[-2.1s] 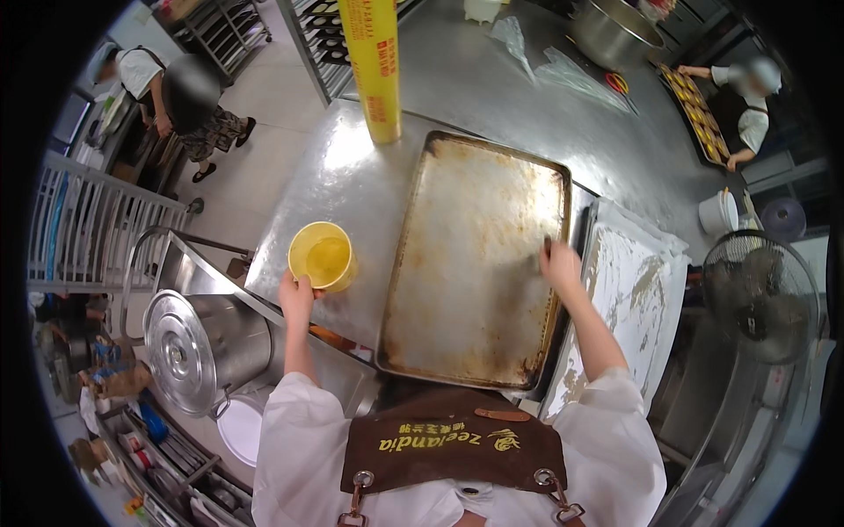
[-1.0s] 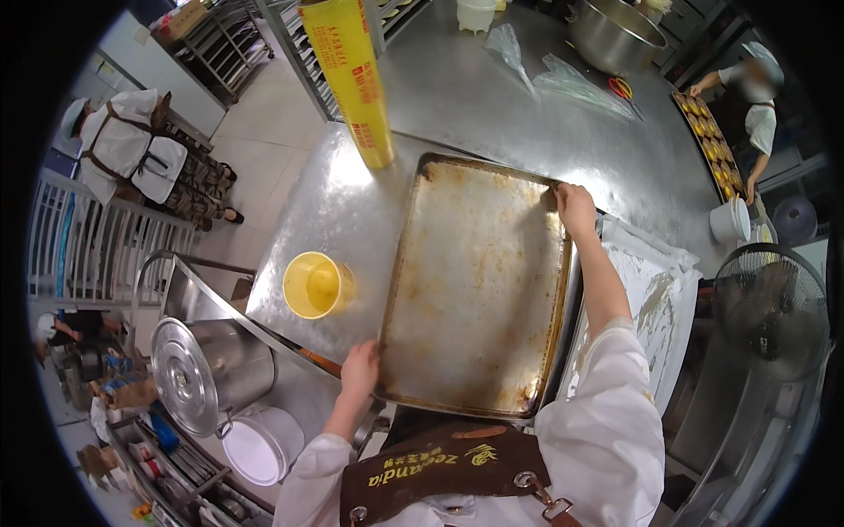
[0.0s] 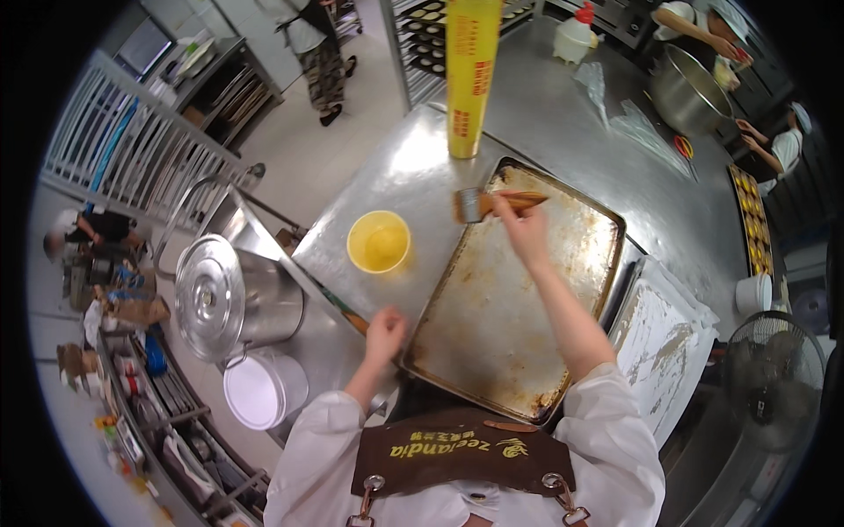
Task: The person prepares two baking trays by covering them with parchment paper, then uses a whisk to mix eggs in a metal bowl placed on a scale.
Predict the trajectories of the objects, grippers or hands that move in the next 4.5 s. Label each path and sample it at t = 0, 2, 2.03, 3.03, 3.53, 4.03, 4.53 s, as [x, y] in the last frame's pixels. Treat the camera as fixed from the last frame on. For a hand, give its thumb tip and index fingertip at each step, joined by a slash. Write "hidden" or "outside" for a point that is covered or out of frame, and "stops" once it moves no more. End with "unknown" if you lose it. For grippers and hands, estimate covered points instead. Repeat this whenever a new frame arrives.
white parchment paper sheet: hidden [175, 503] [175, 503] [165, 450] stops
left hand: [402, 322]/[394, 304] [258, 523]/[262, 517] [254, 521]/[257, 516] [191, 463]/[196, 467] stops
right hand: [497, 201]/[495, 197] [267, 482]/[271, 476] [264, 479]/[268, 474] [251, 429]/[254, 429] [249, 434]/[252, 433] [244, 431]/[248, 431] [243, 431]/[248, 433]

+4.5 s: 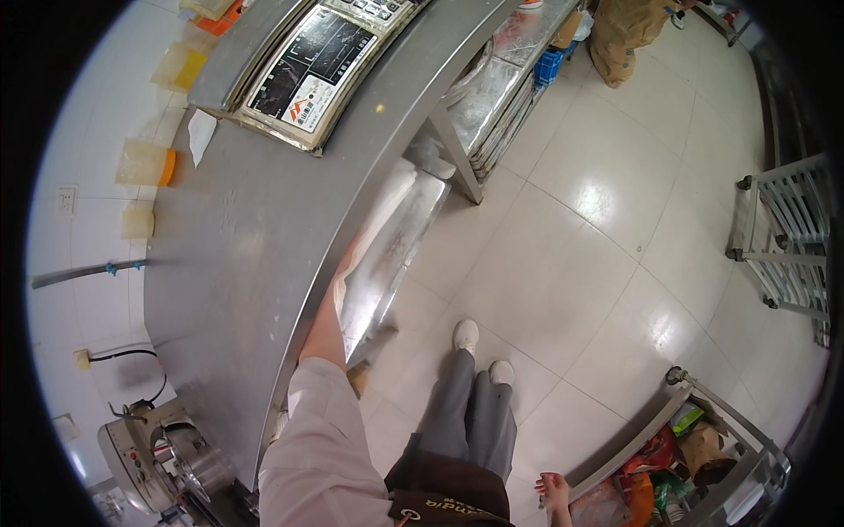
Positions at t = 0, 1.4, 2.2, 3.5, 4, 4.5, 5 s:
left hand: [352, 230]/[342, 225] [363, 237]/[351, 228] [339, 257]/[331, 246] outside outside unknown
right hand: [545, 473]/[541, 474] [541, 475]/[535, 476] [551, 477]/[546, 478] outside outside outside unknown

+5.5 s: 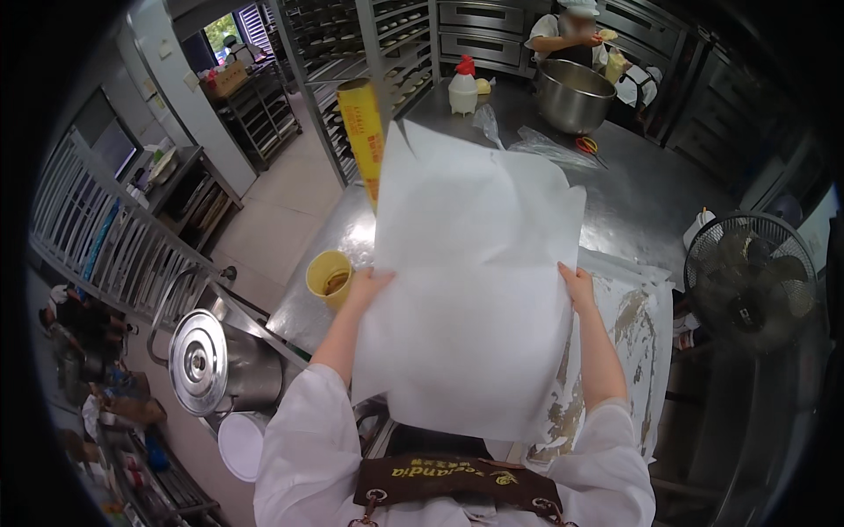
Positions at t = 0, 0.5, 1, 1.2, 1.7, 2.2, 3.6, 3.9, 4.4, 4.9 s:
white parchment paper sheet: [468, 283] [467, 304] [465, 310] [465, 311] [460, 312] [460, 313] stops
left hand: [390, 277]/[383, 275] [398, 288]/[387, 288] [395, 303]/[382, 296] [395, 305]/[382, 294] [379, 340]/[369, 332] [368, 386]/[356, 376] [363, 394]/[358, 387] [355, 392]/[345, 379] [402, 422]/[418, 395] [392, 406]/[400, 399]
right hand: [560, 265]/[558, 271] [545, 277]/[553, 279] [540, 310]/[556, 306] [540, 315]/[554, 310] [533, 367]/[551, 355] [514, 415]/[535, 404] [524, 427]/[537, 409] [515, 432]/[537, 412] [478, 437]/[480, 406] [491, 430]/[488, 420]

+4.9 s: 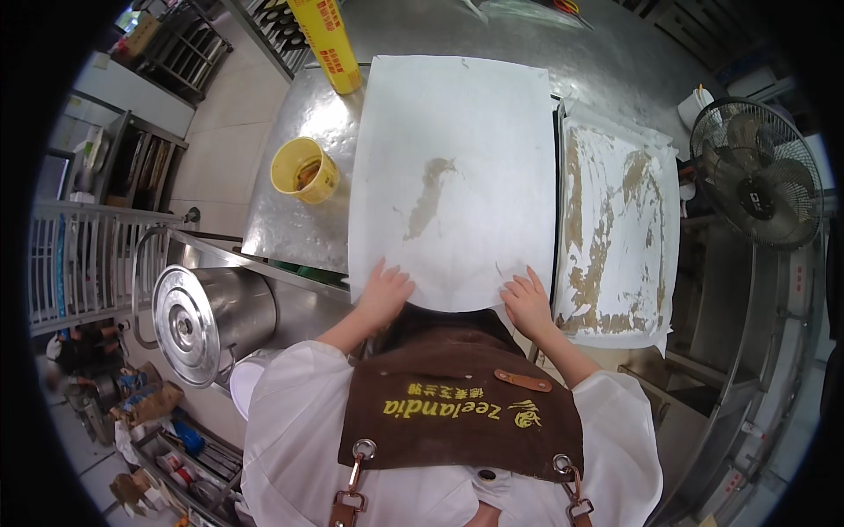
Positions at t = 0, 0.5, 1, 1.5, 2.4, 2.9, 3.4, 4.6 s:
white parchment paper sheet: [454, 184] [452, 183] [451, 184] [453, 184] [455, 176] [456, 173] [455, 165] [458, 175]
left hand: [399, 298]/[406, 287] [398, 296]/[401, 293] [412, 279]/[406, 272] [420, 269]/[436, 259] [428, 247]/[437, 226] [438, 110]/[434, 88] [429, 102]/[416, 88] [421, 131]/[401, 112]
right hand: [511, 304]/[507, 294] [518, 303]/[519, 304] [508, 296]/[514, 284] [478, 280]/[472, 260] [472, 249]/[467, 230] [484, 110]/[494, 90] [491, 112]/[510, 93] [491, 137]/[521, 121]

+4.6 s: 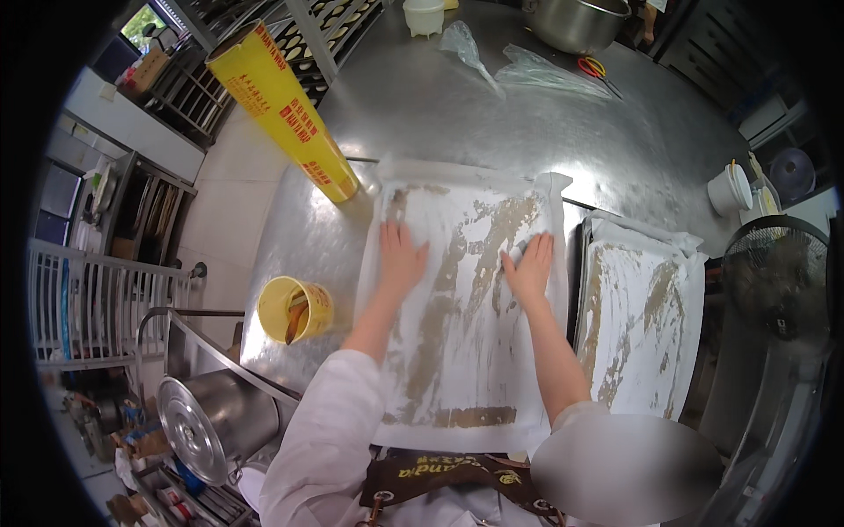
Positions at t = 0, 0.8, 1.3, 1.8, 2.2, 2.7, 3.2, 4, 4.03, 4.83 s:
stained metal baking tray: [466, 303] [464, 305] [463, 327] [464, 308] [462, 323] [466, 314] [481, 356] [643, 460] [644, 459] [634, 448]
white parchment paper sheet: [466, 303] [459, 337] [455, 370] [458, 337] [456, 351] [463, 329] [482, 376] [646, 471] [647, 470] [634, 448]
left hand: [425, 248]/[402, 224] [407, 420]/[390, 413] [378, 419]/[376, 411] [411, 422]/[398, 417] [369, 390]/[372, 384] [353, 337]/[363, 337] [369, 343]/[404, 342] [560, 416]/[574, 415] [560, 415]/[574, 415] [441, 504]/[449, 493]
right hand: [504, 256]/[540, 234] [525, 420]/[524, 413] [500, 452]/[498, 447] [517, 414]/[516, 411] [492, 442]/[498, 440] [485, 415]/[481, 413] [530, 441]/[525, 432] [632, 518]/[632, 514] [633, 517]/[633, 512] [579, 525]/[571, 521]

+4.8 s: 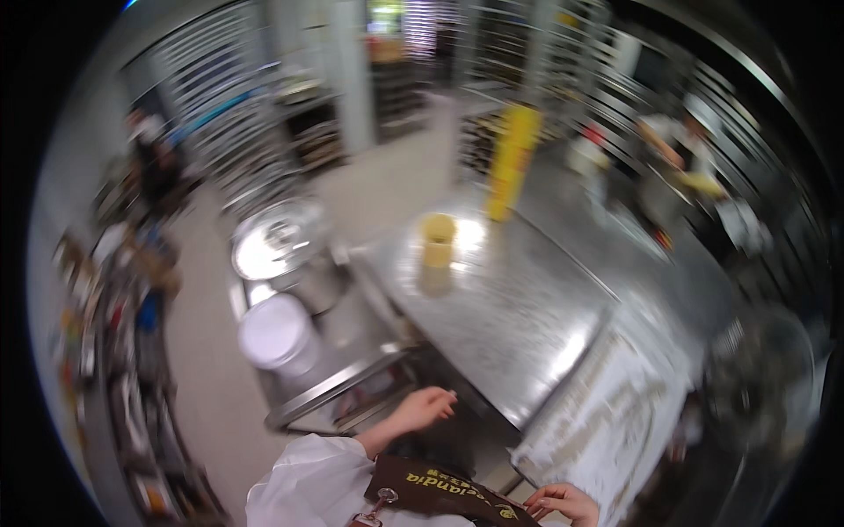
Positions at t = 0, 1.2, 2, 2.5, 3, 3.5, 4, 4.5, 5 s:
beige cleaning cloth: hidden [92, 306] [92, 306] [92, 306] [102, 308] [73, 350] [70, 302] [87, 311] [71, 320]
left hand: [449, 395]/[451, 402] [149, 463]/[156, 468] [107, 445]/[111, 449] [109, 424]/[113, 429] [93, 385]/[95, 390] [92, 381]/[94, 385] [96, 387]/[98, 392] [100, 383]/[103, 388] [111, 407]/[114, 413]
right hand: [539, 498]/[528, 501] [153, 410]/[152, 403] [101, 396]/[102, 392] [88, 323]/[91, 316] [102, 317]/[102, 309] [81, 351]/[76, 352] [75, 301]/[71, 298] [93, 313]/[93, 310] [81, 367]/[78, 365]

